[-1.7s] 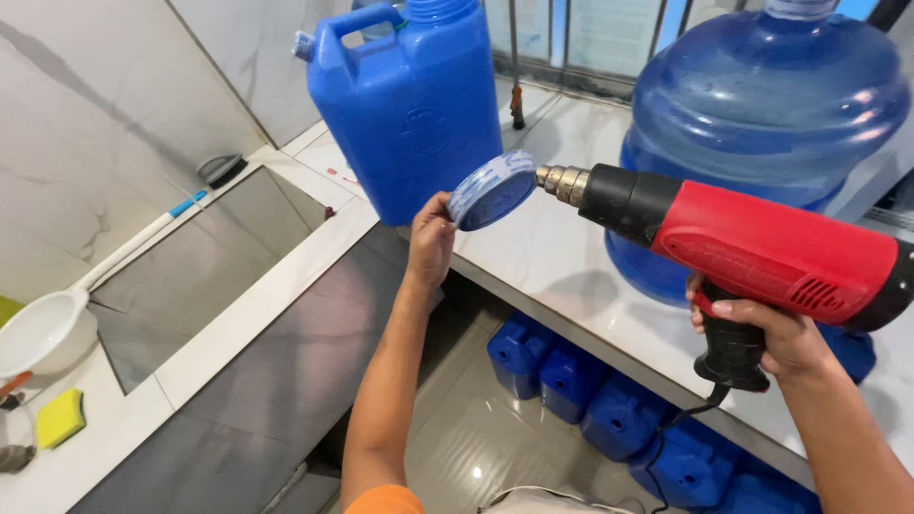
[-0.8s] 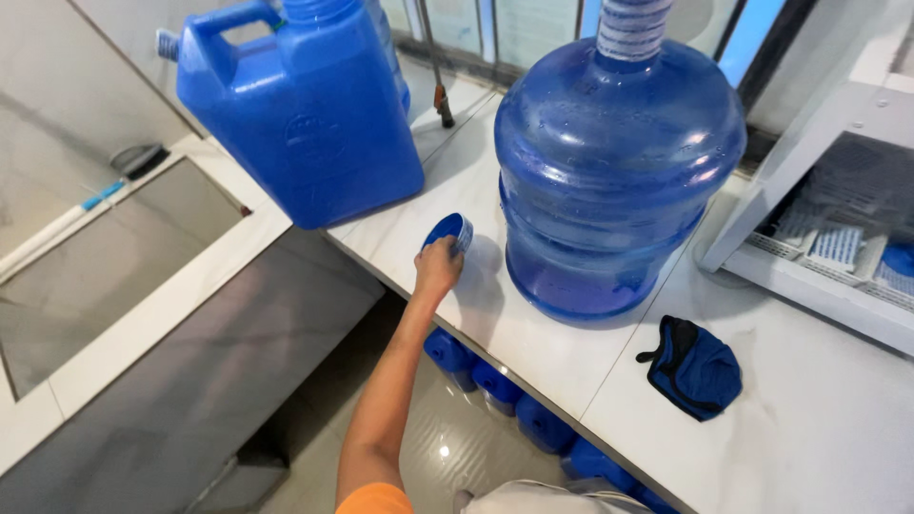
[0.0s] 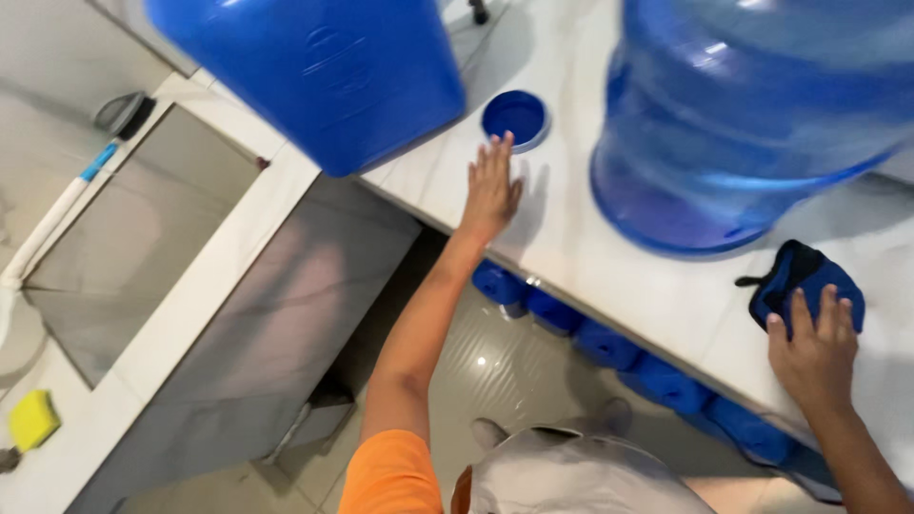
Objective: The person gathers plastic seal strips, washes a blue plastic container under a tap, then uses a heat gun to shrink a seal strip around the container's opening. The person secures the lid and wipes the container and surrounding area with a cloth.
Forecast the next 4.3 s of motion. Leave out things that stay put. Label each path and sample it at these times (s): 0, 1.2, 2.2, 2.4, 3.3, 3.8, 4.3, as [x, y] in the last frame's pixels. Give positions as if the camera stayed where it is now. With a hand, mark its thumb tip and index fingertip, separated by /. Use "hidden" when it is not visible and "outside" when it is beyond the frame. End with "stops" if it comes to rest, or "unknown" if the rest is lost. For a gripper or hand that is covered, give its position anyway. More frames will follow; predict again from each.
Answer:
blue and black cloth: [805, 288] [169, 336] [59, 388] stops
white plastic bowl: [14, 336] [14, 336] [26, 301] [103, 202] [140, 264] [7, 308] outside
red and white toothbrush: [266, 113] [266, 113] [266, 113] [287, 127] [161, 179] [32, 278] outside
green-handled scissors: hidden hidden [295, 89] [295, 89] [171, 183] [43, 299] [3, 339]
left hand: [520, 180]/[505, 134] [141, 423]/[125, 416] [92, 321]/[97, 317] [144, 244]/[149, 240] [190, 283]/[190, 266] [85, 329]/[85, 317] [58, 393]/[46, 389]
right hand: [769, 319]/[796, 295] [221, 360]/[216, 347] [194, 264]/[188, 257] [307, 129]/[299, 111] [156, 179]/[181, 186] [60, 297]/[18, 306] [108, 324]/[111, 323]

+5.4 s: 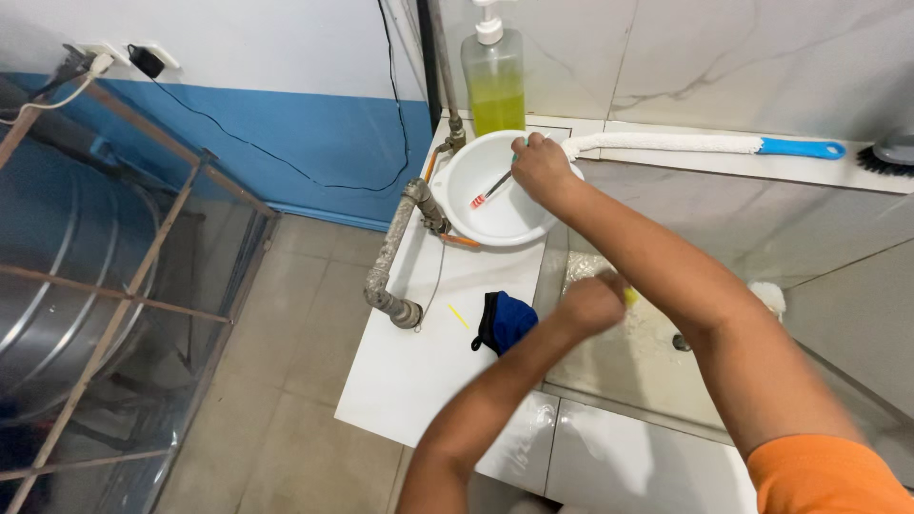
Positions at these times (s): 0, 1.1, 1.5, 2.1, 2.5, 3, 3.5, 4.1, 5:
blue and black cloth: [506, 323] [454, 309] [726, 263] [900, 310] [782, 278] [771, 253] [775, 233] [834, 255] [754, 256]
yellow sponge: [627, 294] [498, 210] stops
gray scrub brush with black bristles: [890, 154] [890, 154] [890, 154] [885, 160] [641, 270] [570, 237] [536, 184] [498, 176] [498, 176]
left hand: [620, 292]/[619, 286] [439, 306]/[444, 287] [566, 277]/[572, 265] [854, 169]/[857, 139] [642, 257]/[628, 246] [566, 225]/[542, 230] [530, 174]/[513, 187] [824, 234]/[810, 204] [680, 223]/[697, 254]
right hand: [525, 170]/[522, 163] [464, 330]/[457, 313] [716, 230]/[720, 229] [868, 290]/[869, 268] [755, 242]/[760, 240] [770, 200]/[767, 211] [791, 190]/[782, 199] [817, 201]/[813, 211] [759, 256]/[740, 219]

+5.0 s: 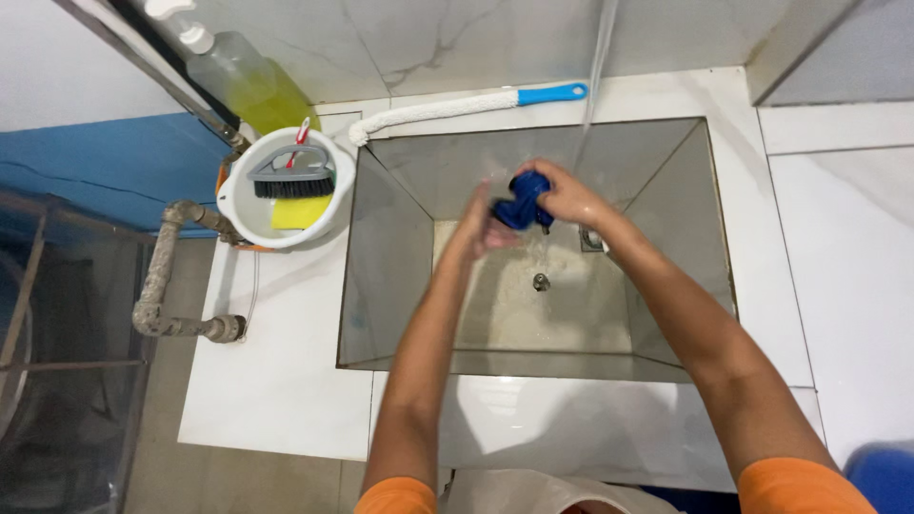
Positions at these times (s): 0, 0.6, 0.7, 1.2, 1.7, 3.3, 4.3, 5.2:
blue and black cloth: [523, 201] [534, 189] [530, 205] [515, 226] [523, 231] outside [583, 23] [486, 74]
left hand: [484, 180]/[511, 204] [521, 184]/[546, 181] [524, 200]/[543, 196] [510, 228]/[518, 220] [482, 224]/[476, 209] [418, 272]/[416, 246] [475, 160]/[474, 122] [444, 281]/[454, 258]
right hand: [538, 198]/[519, 167] [517, 190]/[513, 183] [517, 203]/[511, 200] [522, 196]/[517, 192] [566, 205]/[574, 196] outside [543, 19]/outside unknown

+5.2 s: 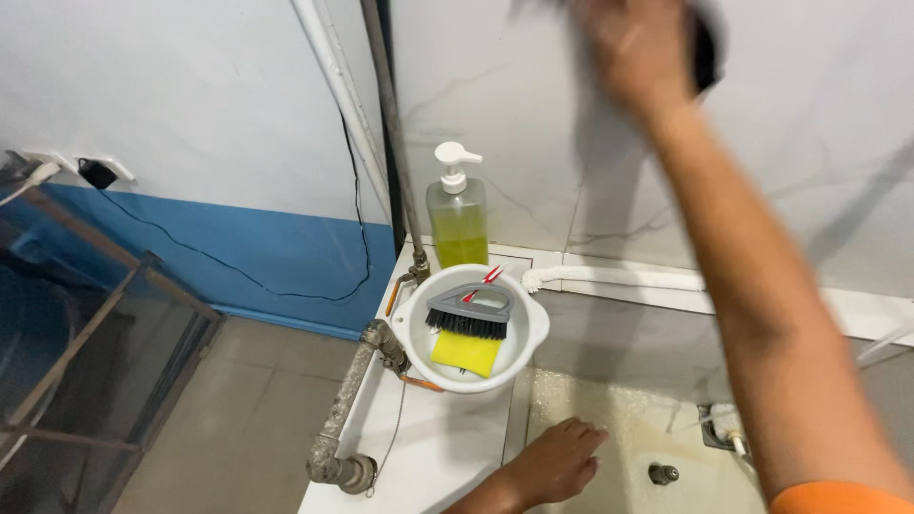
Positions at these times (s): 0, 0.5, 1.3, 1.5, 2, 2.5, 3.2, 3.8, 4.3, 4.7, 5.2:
blue and black cloth: [673, 261] [619, 274] outside [426, 456] [448, 465] [483, 447] outside outside outside outside outside
thin wire bottle brush: [396, 428] [403, 398] [416, 422] [449, 439] [432, 314] [544, 270] [486, 328] stops
left hand: [591, 464]/[599, 436] [417, 442]/[416, 426] [415, 489]/[412, 494] [378, 492]/[376, 482] [406, 256]/[412, 259] [523, 301]/[546, 292] [336, 419]/[362, 391] [559, 473]/[584, 462] outside outside outside

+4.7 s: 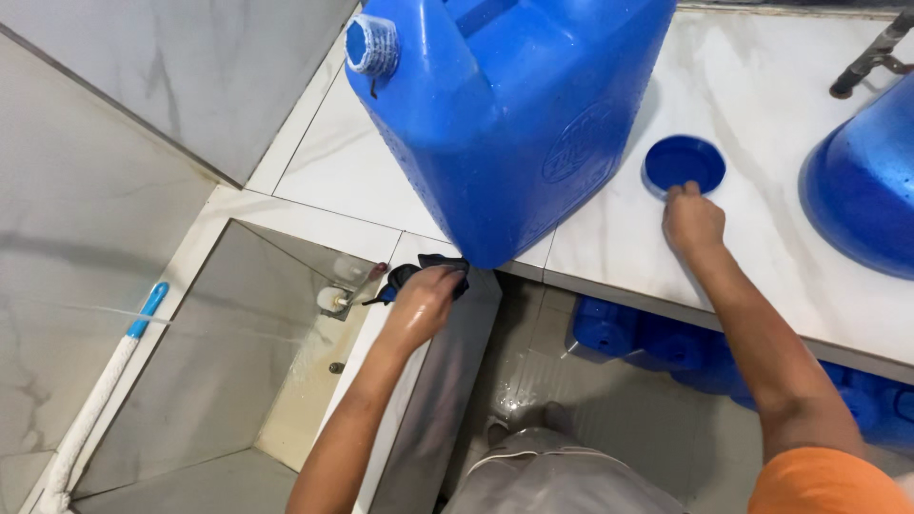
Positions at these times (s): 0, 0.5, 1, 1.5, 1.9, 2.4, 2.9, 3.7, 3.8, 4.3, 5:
round blue lid with seal strip: [683, 166] [349, 300] [100, 337] [141, 322] [280, 304] [401, 174] [393, 196] [341, 210] [333, 201] [298, 153] outside
blue plastic jerry can: [507, 114] [507, 114] [507, 114] [507, 114] [507, 114] [507, 114] [507, 114] [507, 114] [454, 124] [455, 108] [562, 41]
orange valve lever: hidden hidden hidden hidden hidden hidden hidden hidden [598, 47] [609, 57] [613, 32]
left hand: [445, 293]/[456, 271] [384, 328]/[388, 316] [215, 322]/[218, 315] [186, 286]/[196, 283] [298, 290]/[282, 279] [390, 180]/[393, 167] [343, 169]/[354, 166] [312, 249]/[306, 226] [306, 237]/[301, 218] [264, 183]/[281, 146] outside
right hand: [665, 213]/[670, 196] [422, 310]/[415, 307] [110, 302]/[101, 311] [77, 300]/[80, 313] [320, 273]/[306, 255] [599, 242]/[594, 233] [645, 99]/[633, 93] [575, 45]/[582, 35] [579, 55]/[590, 46] [591, 65]/[621, 35] [565, 29]/[594, 30]

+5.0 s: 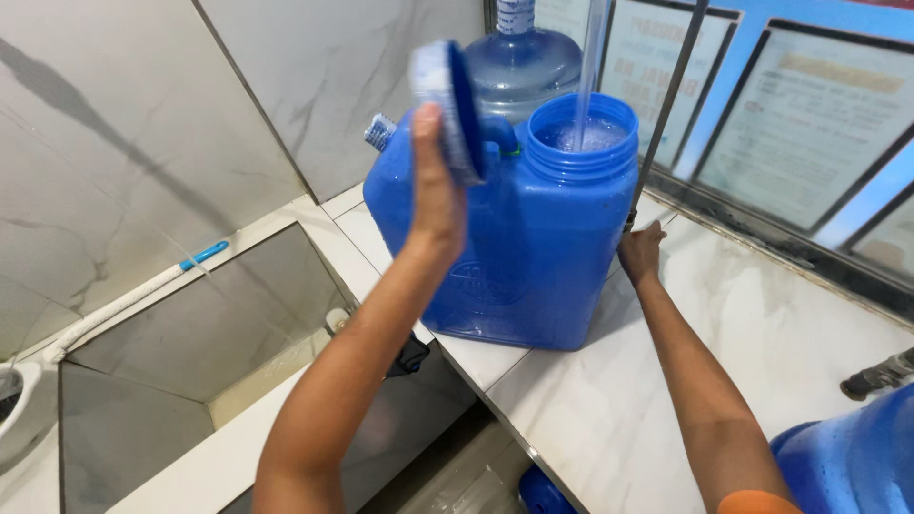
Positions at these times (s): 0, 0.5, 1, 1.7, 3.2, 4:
round blue lid with seal strip: [451, 111] [526, 96] [528, 94] [576, 116] [564, 123] [585, 128]
orange valve lever: [643, 233] [643, 226] [639, 238] [641, 255] stops
left hand: [421, 118]/[444, 104] [538, 89]/[491, 81] [543, 95]/[492, 81] [615, 150]/[592, 95] [651, 133]/[603, 93] [643, 149]/[616, 109]
right hand: [616, 210]/[646, 221] [605, 216]/[614, 225] [628, 246]/[650, 227] [624, 65]/[597, 41] [574, 70]/[548, 72] [575, 93]/[552, 96]

